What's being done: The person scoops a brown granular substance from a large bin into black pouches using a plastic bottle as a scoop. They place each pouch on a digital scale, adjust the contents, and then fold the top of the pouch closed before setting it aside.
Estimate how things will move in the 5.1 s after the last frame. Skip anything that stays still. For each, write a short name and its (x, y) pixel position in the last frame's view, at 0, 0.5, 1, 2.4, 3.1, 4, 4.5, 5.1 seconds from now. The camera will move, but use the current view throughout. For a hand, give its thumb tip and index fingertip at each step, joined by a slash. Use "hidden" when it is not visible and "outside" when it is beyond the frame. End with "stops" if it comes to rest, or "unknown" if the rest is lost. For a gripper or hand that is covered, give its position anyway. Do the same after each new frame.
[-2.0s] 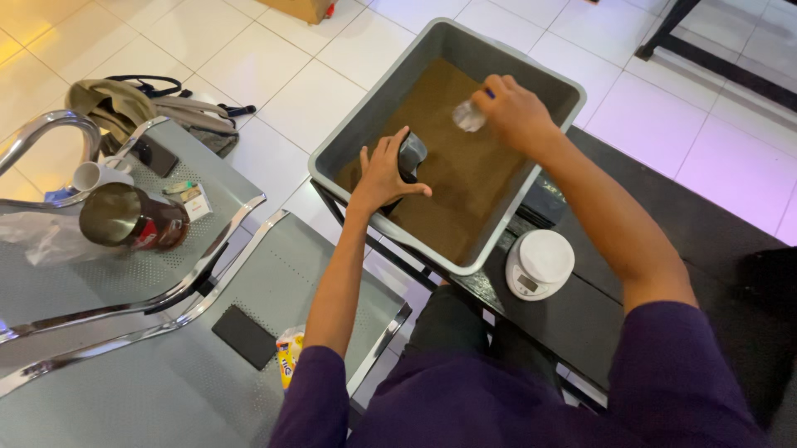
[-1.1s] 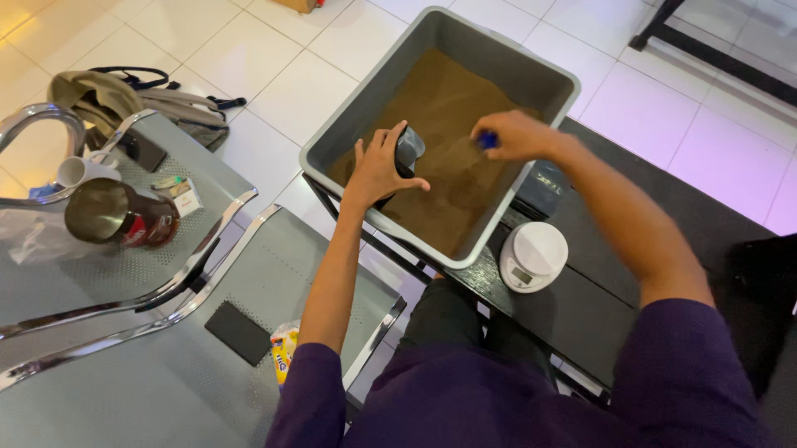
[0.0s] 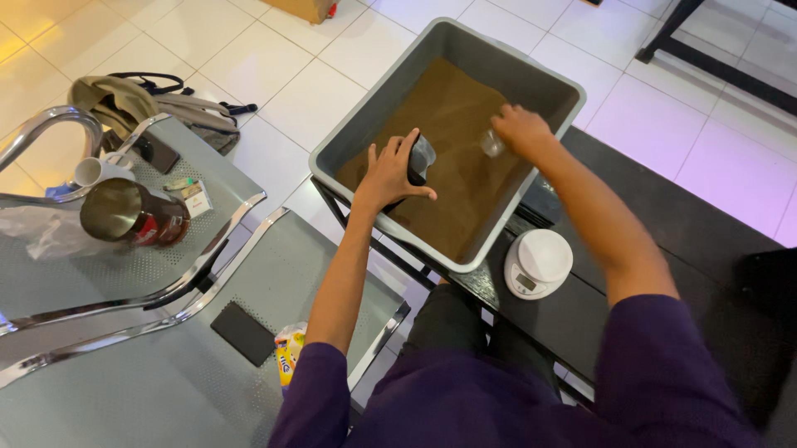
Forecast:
clear plastic bottle scoop with blue cap: (493, 142) (446, 204) (478, 135) (447, 181) (431, 141) (434, 200) (440, 193) (440, 193)
black stand-up pouch: (417, 164) (415, 164) (416, 167) (399, 155) (411, 163) (403, 157) (435, 144) (597, 192)
left hand: (434, 200)/(418, 129) (430, 200)/(414, 130) (429, 207)/(417, 133) (429, 177)/(395, 118) (432, 193)/(412, 127) (430, 165)/(396, 103) (477, 149)/(419, 114) (569, 189)/(575, 180)
right hand: (509, 137)/(497, 123) (452, 222)/(440, 209) (498, 144)/(493, 122) (446, 203)/(438, 189) (447, 142)/(438, 126) (431, 208)/(427, 148) (448, 186)/(463, 150) (607, 219)/(615, 217)

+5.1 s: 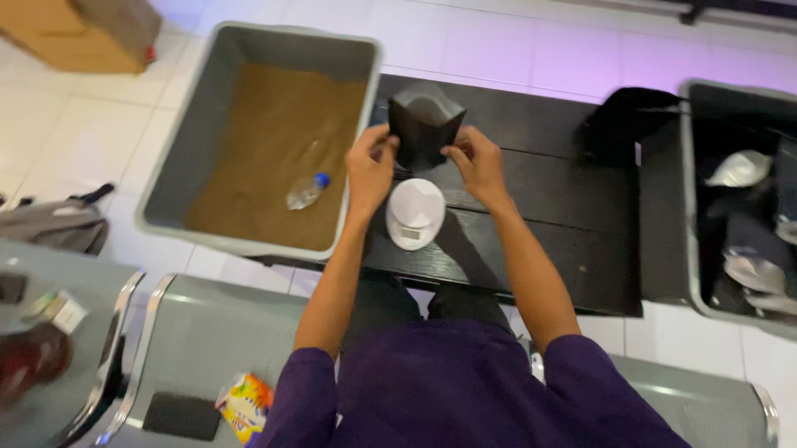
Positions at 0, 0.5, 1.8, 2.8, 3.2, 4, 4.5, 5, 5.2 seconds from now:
black stand-up pouch: (423, 128) (500, 203) (494, 202) (418, 185) (418, 185) (392, 135) (268, 122) (262, 122) (284, 133)
left hand: (397, 137)/(396, 126) (478, 202)/(481, 197) (478, 194)/(478, 189) (379, 207)/(382, 199) (379, 206)/(380, 199) (354, 160)/(359, 149) (278, 155)/(268, 138) (279, 161)/(281, 158) (283, 164)/(283, 153)
right hand: (446, 148)/(450, 143) (521, 212)/(526, 202) (517, 202)/(520, 200) (473, 197)/(473, 195) (464, 199)/(467, 197) (421, 142)/(424, 142) (303, 127)/(306, 122) (289, 159)/(308, 101) (310, 156)/(312, 106)

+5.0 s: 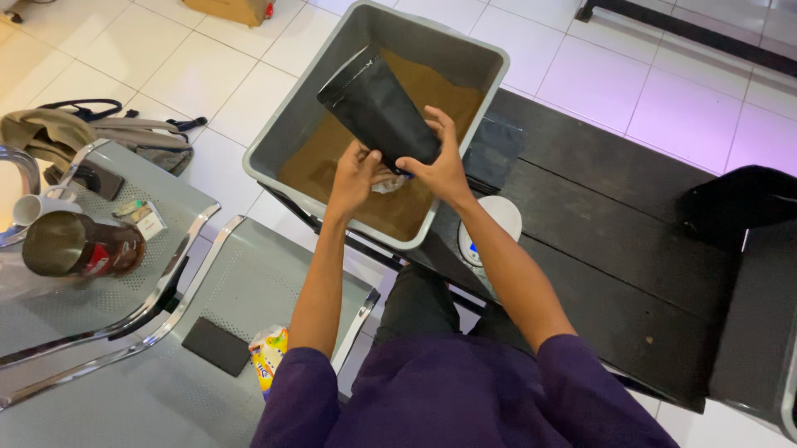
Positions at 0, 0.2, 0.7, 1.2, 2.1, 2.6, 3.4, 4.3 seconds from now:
black stand-up pouch: (379, 112) (397, 128) (448, 144) (447, 147) (446, 145) (502, 180) (503, 213) (503, 212)
left hand: (381, 151)/(382, 149) (381, 155)/(383, 143) (356, 149)/(352, 136) (366, 151)/(365, 140) (390, 184)/(384, 144) (472, 194)/(475, 183) (451, 176)/(453, 158) (482, 201)/(486, 189)
right hand: (397, 155)/(431, 104) (416, 157)/(434, 110) (470, 162)/(474, 124) (469, 170)/(481, 135) (464, 182)/(492, 159) (500, 212)/(531, 196) (556, 235)/(561, 225) (514, 228)/(518, 225)

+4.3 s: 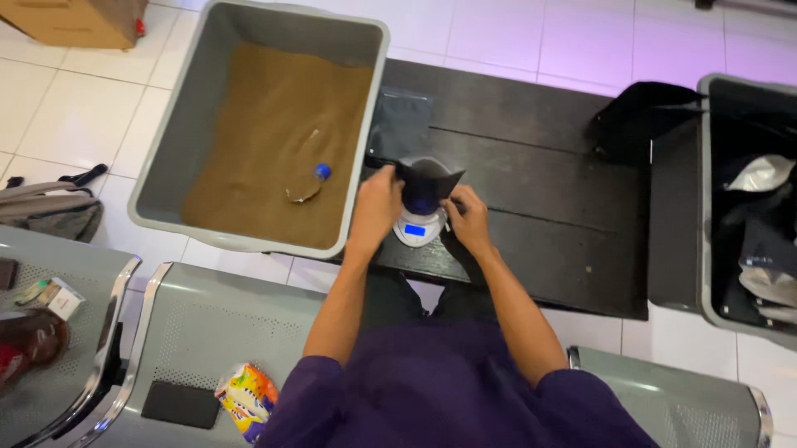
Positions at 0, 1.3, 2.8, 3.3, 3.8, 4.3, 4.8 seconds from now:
black stand-up pouch: (426, 185) (341, 146) (426, 185) (426, 185) (426, 185) (417, 159) (369, 150)
left hand: (399, 182)/(399, 169) (239, 186)/(233, 173) (366, 208)/(369, 188) (370, 215)/(376, 201) (382, 204)/(380, 187) (397, 176)/(403, 172) (374, 169)/(371, 157)
right hand: (440, 199)/(443, 196) (371, 162)/(372, 124) (466, 208)/(471, 191) (463, 212)/(466, 198) (458, 203)/(459, 192) (423, 216)/(460, 163) (391, 177)/(390, 131)

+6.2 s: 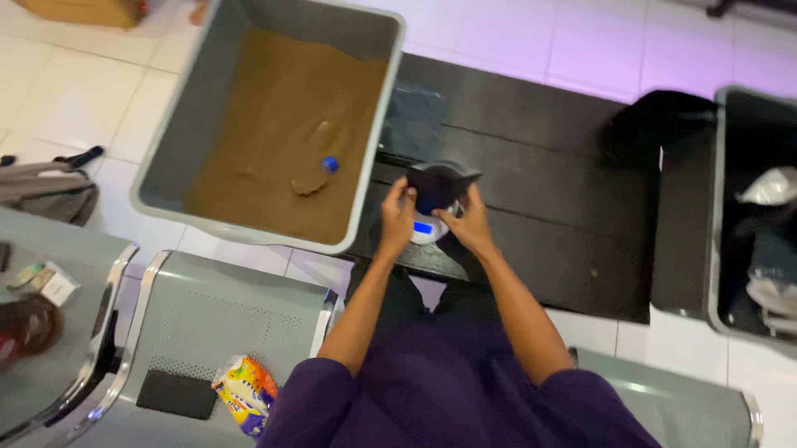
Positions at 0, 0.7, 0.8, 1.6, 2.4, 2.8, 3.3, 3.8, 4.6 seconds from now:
black stand-up pouch: (438, 187) (429, 187) (429, 187) (478, 196) (498, 217) (508, 216) (510, 216) (513, 222) (578, 196)
left hand: (412, 187)/(412, 176) (382, 206)/(381, 185) (383, 206)/(381, 186) (454, 189)/(454, 184) (490, 213)/(496, 205) (505, 213)/(508, 209) (503, 210)/(505, 206) (500, 215)/(506, 197) (561, 205)/(552, 188)
right hand: (432, 210)/(454, 177) (460, 212)/(466, 192) (459, 212)/(464, 193) (492, 199)/(493, 202) (503, 217)/(503, 207) (505, 214)/(509, 210) (505, 212)/(507, 208) (528, 216)/(520, 212) (560, 208)/(601, 190)

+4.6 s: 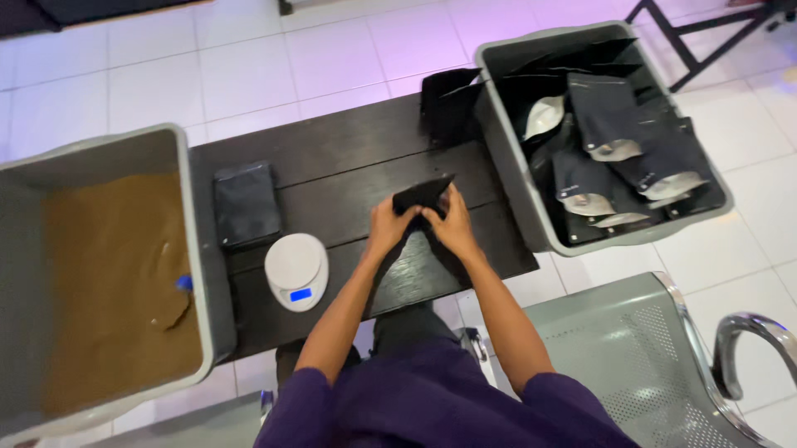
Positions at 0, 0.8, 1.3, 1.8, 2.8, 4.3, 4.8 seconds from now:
black stand-up pouch: (422, 198) (463, 154) (442, 158) stops
black stand-up pouch: (247, 204) (247, 204) (247, 204) (244, 208) (250, 253) (235, 274) (243, 255)
left hand: (422, 208)/(409, 195) (447, 174)/(429, 153) (294, 255)/(287, 242) (259, 293)/(261, 282) (252, 263)/(258, 251) (278, 260)/(283, 271) (282, 255)/(285, 269)
right hand: (423, 210)/(447, 177) (458, 192)/(458, 173) (277, 232)/(261, 211) (256, 239)/(253, 229) (263, 285)/(253, 247) (278, 258)/(267, 254) (292, 232)/(281, 229)

